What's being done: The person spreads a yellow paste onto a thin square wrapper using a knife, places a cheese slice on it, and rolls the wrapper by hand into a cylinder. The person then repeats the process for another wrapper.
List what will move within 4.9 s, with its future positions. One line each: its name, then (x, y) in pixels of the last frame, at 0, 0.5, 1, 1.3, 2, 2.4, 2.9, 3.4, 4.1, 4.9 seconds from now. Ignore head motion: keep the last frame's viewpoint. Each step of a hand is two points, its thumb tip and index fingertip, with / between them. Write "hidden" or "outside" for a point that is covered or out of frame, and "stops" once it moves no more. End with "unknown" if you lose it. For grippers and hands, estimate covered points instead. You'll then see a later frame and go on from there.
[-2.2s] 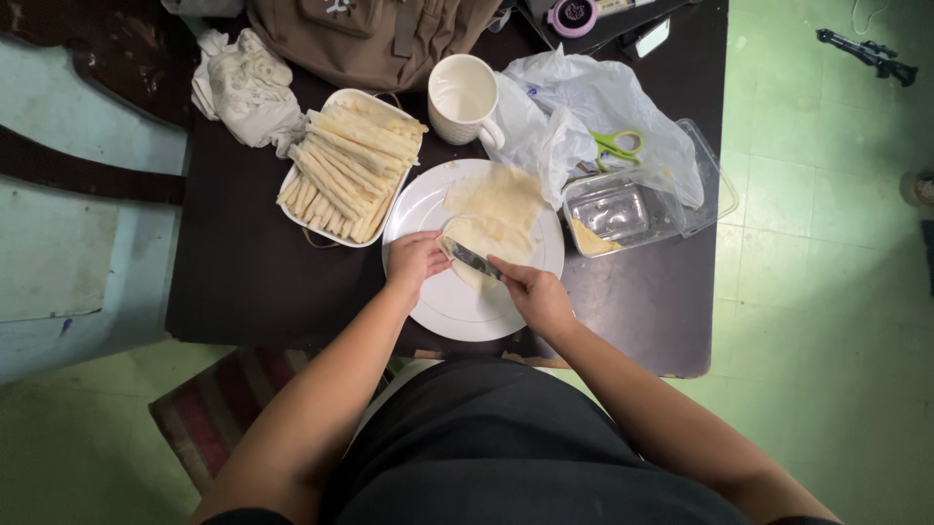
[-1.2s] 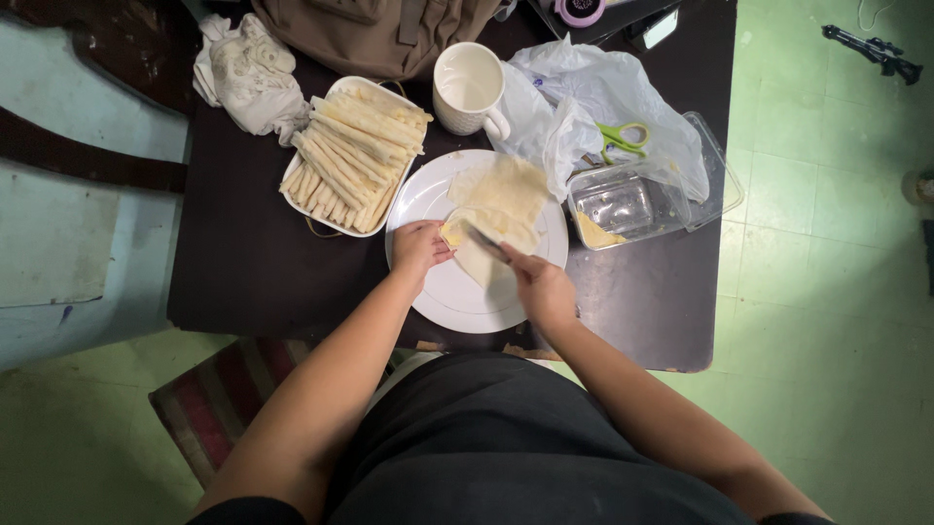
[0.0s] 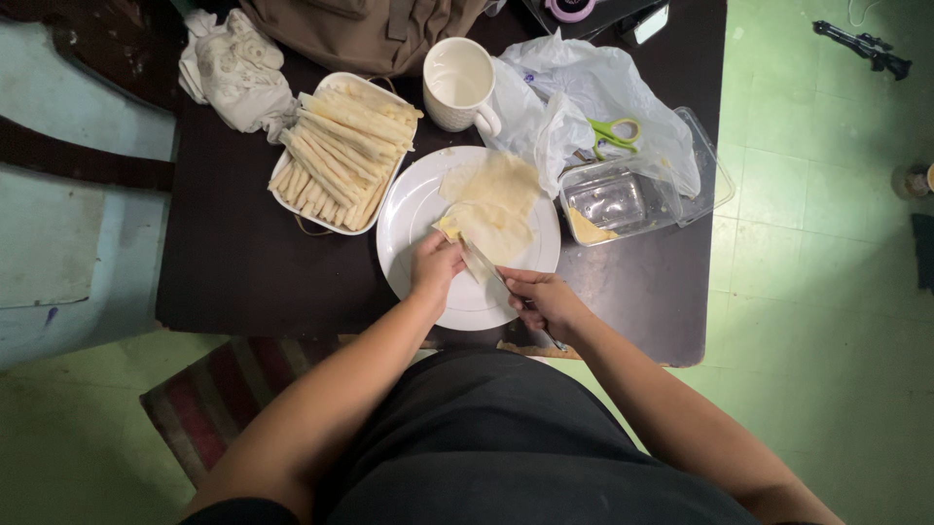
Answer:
metal table knife: (502, 283) (500, 279) (505, 272) (515, 271) (514, 288) (537, 287) (521, 297) (516, 286) (527, 299) (611, 211)
left hand: (460, 244)/(461, 231) (451, 242)/(457, 231) (448, 242)/(453, 233) (445, 238)/(453, 232) (447, 236)/(453, 227) (443, 236)/(448, 225) (443, 238)/(442, 224) (443, 244)/(437, 226) (437, 245)/(432, 228) (442, 275)/(439, 267)
right hand: (512, 283)/(495, 272) (508, 286)/(495, 272) (514, 281)/(505, 262) (527, 280)/(515, 266) (523, 294)/(513, 280) (546, 297)/(539, 282) (532, 301)/(524, 285) (528, 296)/(520, 280) (537, 310)/(531, 293) (629, 220)/(619, 206)

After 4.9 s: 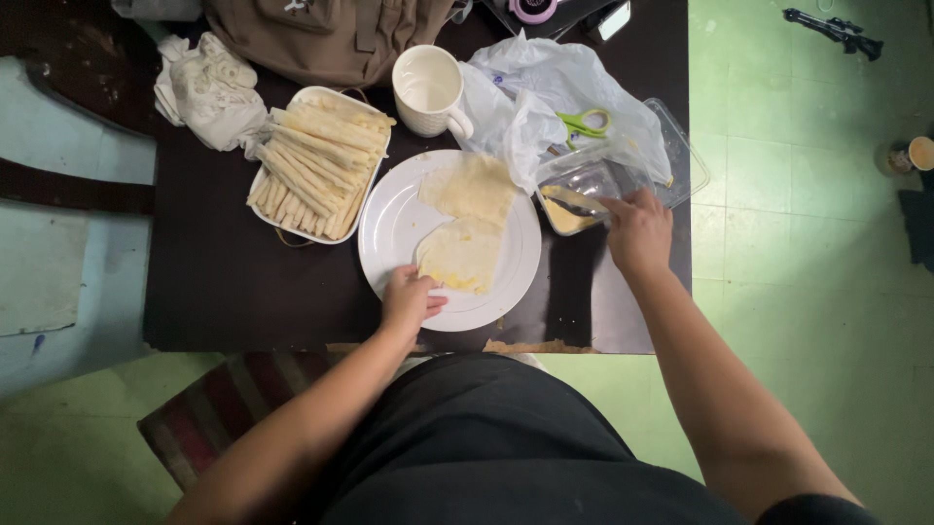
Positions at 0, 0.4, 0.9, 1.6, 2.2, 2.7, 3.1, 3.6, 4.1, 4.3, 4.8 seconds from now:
metal table knife: (595, 207) (616, 190) stops
left hand: (433, 281)/(431, 274) (411, 285)/(412, 268) (419, 279)/(417, 275) (414, 286)/(410, 283) (412, 266)/(410, 265) (429, 290)/(432, 282) (433, 273)/(435, 273) (434, 268)/(439, 273) (443, 264)/(443, 262) (441, 259)/(442, 261) (438, 268)/(432, 272)
right hand: (615, 215)/(605, 201) (578, 231)/(575, 213) (487, 306)/(492, 294) (489, 300)/(490, 291) (493, 287)/(497, 278) (474, 300)/(472, 286) (473, 281)/(476, 277) (476, 275)/(469, 274) stops

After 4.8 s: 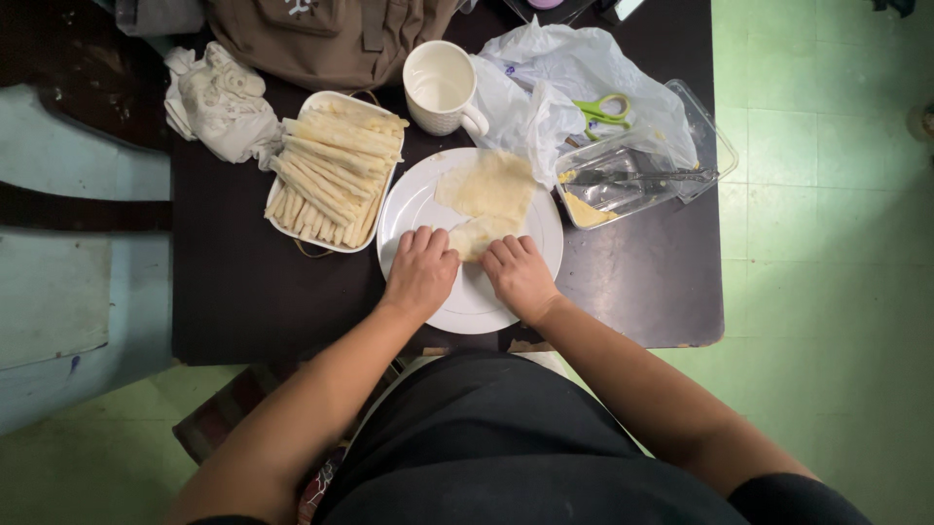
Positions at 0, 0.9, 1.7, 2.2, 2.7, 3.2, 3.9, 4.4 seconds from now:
thin wrapper with yellow filling: (476, 242) (452, 238) (436, 220) (462, 245) (466, 259) (465, 251) (436, 246) (434, 240)
left hand: (455, 264)/(449, 268) (434, 227)/(447, 226) (409, 213)/(429, 203) (440, 229)/(458, 224) (457, 248)/(471, 243) (463, 251)/(451, 213) (379, 210)/(410, 178) (384, 205)/(419, 174)
right hand: (490, 269)/(488, 262) (409, 113)/(437, 73) (471, 212)/(457, 158) (497, 296)/(483, 216) (484, 287)/(465, 227) (462, 242)/(465, 244) (446, 283)/(444, 263) (451, 254)/(447, 246)

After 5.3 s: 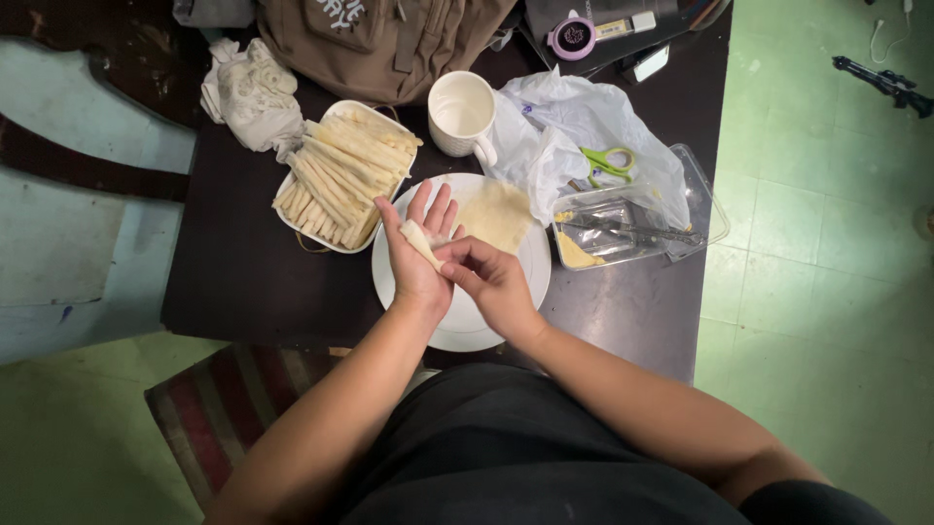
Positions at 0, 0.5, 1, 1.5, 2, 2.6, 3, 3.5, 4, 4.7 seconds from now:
thin wrapper with yellow filling: (423, 246) (433, 242) (435, 247) (441, 242) (480, 240) (484, 257) (472, 250) (423, 304) (423, 275) (469, 263)
left hand: (374, 204)/(428, 182) (377, 201)/(427, 177) (382, 203)/(441, 177) (403, 209)/(428, 176) (485, 259)/(487, 227) (455, 244)/(457, 225) (480, 267)/(480, 226) (415, 282)/(420, 280) (429, 281)/(428, 270) (470, 274)/(470, 262)
right hand: (446, 268)/(443, 255) (446, 270)/(443, 254) (451, 269)/(446, 257) (477, 262)/(441, 219) (486, 202)/(486, 163) (483, 252)/(470, 238) (459, 237)/(480, 185) (441, 241)/(435, 232) (437, 238)/(441, 235) (492, 274)/(485, 255)

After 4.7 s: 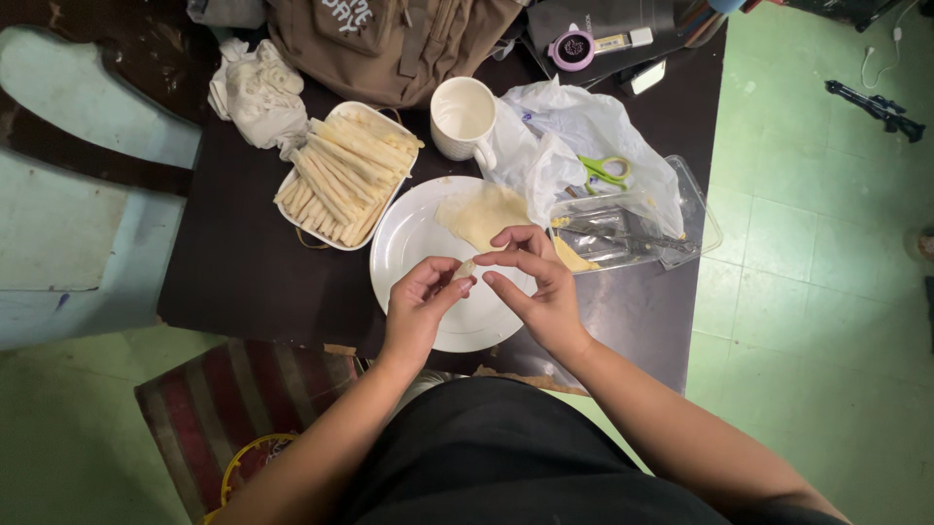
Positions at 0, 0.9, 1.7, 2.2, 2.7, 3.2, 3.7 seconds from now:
thin wrapper with yellow filling: (464, 273) (486, 281) (479, 285) (493, 263) (516, 258) (506, 235) (460, 258)
left hand: (465, 283)/(465, 271) (478, 285)/(487, 278) (449, 224)/(476, 205) (465, 213)/(487, 177) (512, 251)/(517, 240) (493, 237)/(480, 219) (420, 190)/(450, 175)
right hand: (486, 284)/(480, 265) (504, 286)/(503, 276) (493, 281)/(494, 272) (498, 247)/(495, 177) (571, 163)/(546, 128) (531, 227)/(520, 217) (481, 271)/(475, 237)

